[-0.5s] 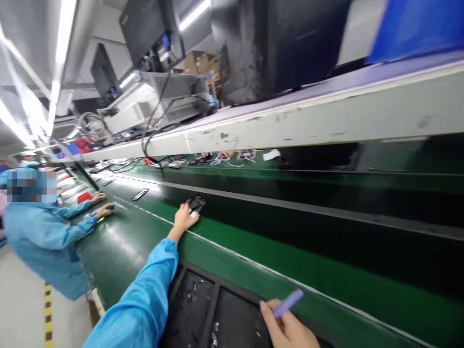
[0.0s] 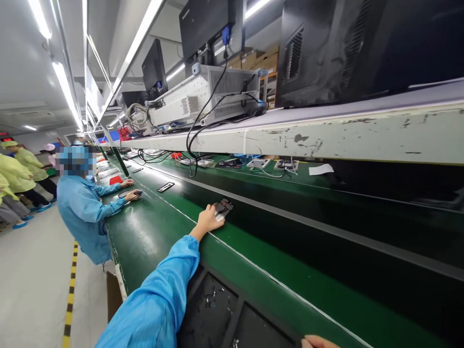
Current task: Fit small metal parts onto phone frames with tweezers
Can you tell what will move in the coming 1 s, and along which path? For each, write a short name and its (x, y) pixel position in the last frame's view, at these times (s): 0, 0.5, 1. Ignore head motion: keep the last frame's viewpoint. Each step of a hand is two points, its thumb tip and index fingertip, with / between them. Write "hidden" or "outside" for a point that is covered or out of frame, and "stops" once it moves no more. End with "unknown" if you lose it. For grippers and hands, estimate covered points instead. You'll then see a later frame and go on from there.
purple tweezers: hidden outside (322, 347)
phone frame with black flex cable: (220, 210) (252, 223) outside
left hand: (222, 216)/(218, 207) (246, 233)/(242, 211) (278, 331)/(304, 299)

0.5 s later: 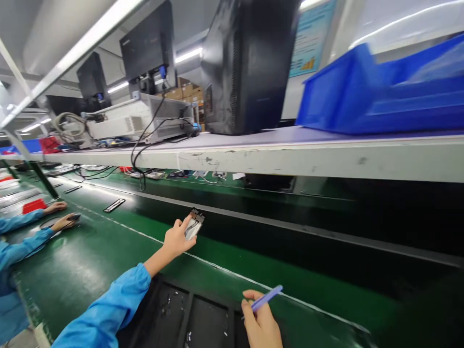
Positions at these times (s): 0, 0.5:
purple tweezers: (262, 300) (240, 303)
phone frame with black flex cable: (192, 225) (236, 308)
left hand: (194, 236)/(189, 218) (217, 307)/(227, 272)
right hand: (247, 296)/(243, 296) (236, 314)/(227, 324)

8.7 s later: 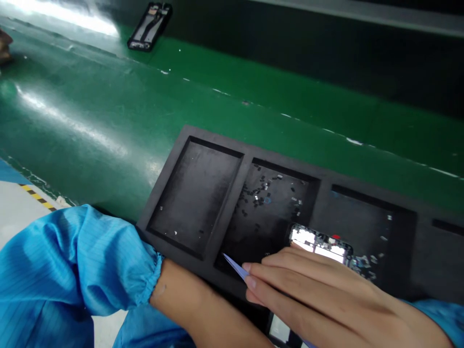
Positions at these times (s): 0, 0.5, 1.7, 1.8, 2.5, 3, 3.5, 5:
purple tweezers: (250, 280) hidden (397, 207) (394, 200) (404, 191) (413, 194) (405, 198) (354, 288)
phone frame with black flex cable: hidden (295, 293) outside outside (313, 311) (319, 317) (321, 319) (313, 282)
right hand: (284, 312)/(247, 293) (404, 247)/(403, 249) (375, 206)/(346, 218) (374, 203)/(348, 219) (396, 189)/(348, 210) (399, 194)/(355, 209) (398, 196)/(348, 208) (403, 315)/(334, 293)

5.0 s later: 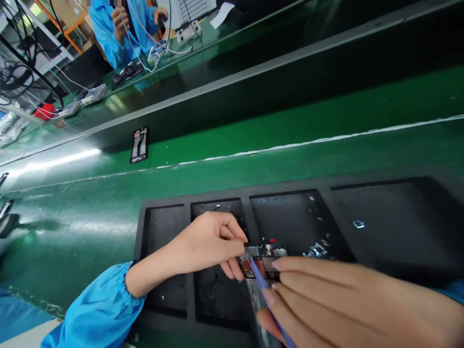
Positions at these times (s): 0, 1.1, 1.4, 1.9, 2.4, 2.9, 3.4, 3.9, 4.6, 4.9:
purple tweezers: (270, 298) (309, 205) (309, 205) (307, 205) (316, 196) (359, 150) (388, 145) (422, 140) (389, 143) (398, 148)
phone frame with black flex cable: (272, 304) (287, 316) (288, 317) (286, 316) (289, 315) outside (304, 336) (240, 97) (285, 98) (285, 98)
phone frame with black flex cable: (139, 145) (139, 145) (139, 145) (139, 145) (139, 145) (139, 145) (139, 145) (139, 145) (231, 233) outside
left hand: (242, 253)/(243, 244) (245, 251)/(243, 246) (244, 252)/(244, 245) (261, 244)/(245, 246) (261, 242)/(247, 246) (244, 262)/(233, 243) (272, 297)/(216, 258) (248, 105)/(219, 88) (229, 232)/(177, 194) (293, 345)/(218, 331)
right hand: (286, 308)/(272, 309) (284, 205)/(285, 184) (284, 206)/(283, 183) (284, 203)/(279, 179) (287, 191)/(290, 172) (331, 139)/(306, 153) (371, 126)/(332, 145) (439, 105)/(334, 131) (367, 130)/(311, 150) (353, 165)/(337, 179)

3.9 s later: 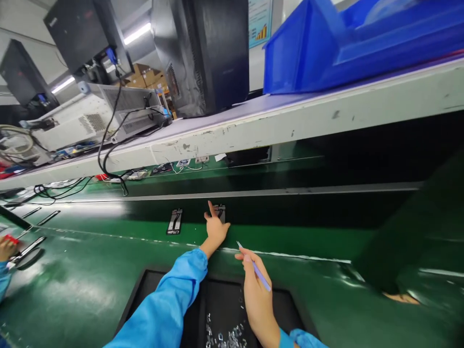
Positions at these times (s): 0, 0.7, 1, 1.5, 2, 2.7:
purple tweezers: (255, 268) (248, 265) (242, 268) (246, 284) (250, 280) (247, 272)
phone frame with black flex cable: (219, 215) (223, 232) stops
phone frame with black flex cable: (175, 221) (190, 289) outside outside outside outside
small metal part: hidden hidden hidden (244, 308) (244, 308) (238, 300)
left hand: (224, 219)/(210, 206) (193, 300)/(171, 264) outside outside outside outside
right hand: (247, 256)/(240, 253) (232, 258)/(233, 259) (226, 270)/(235, 277) (236, 291)/(244, 300) (238, 288)/(247, 297) (234, 282)/(243, 287)

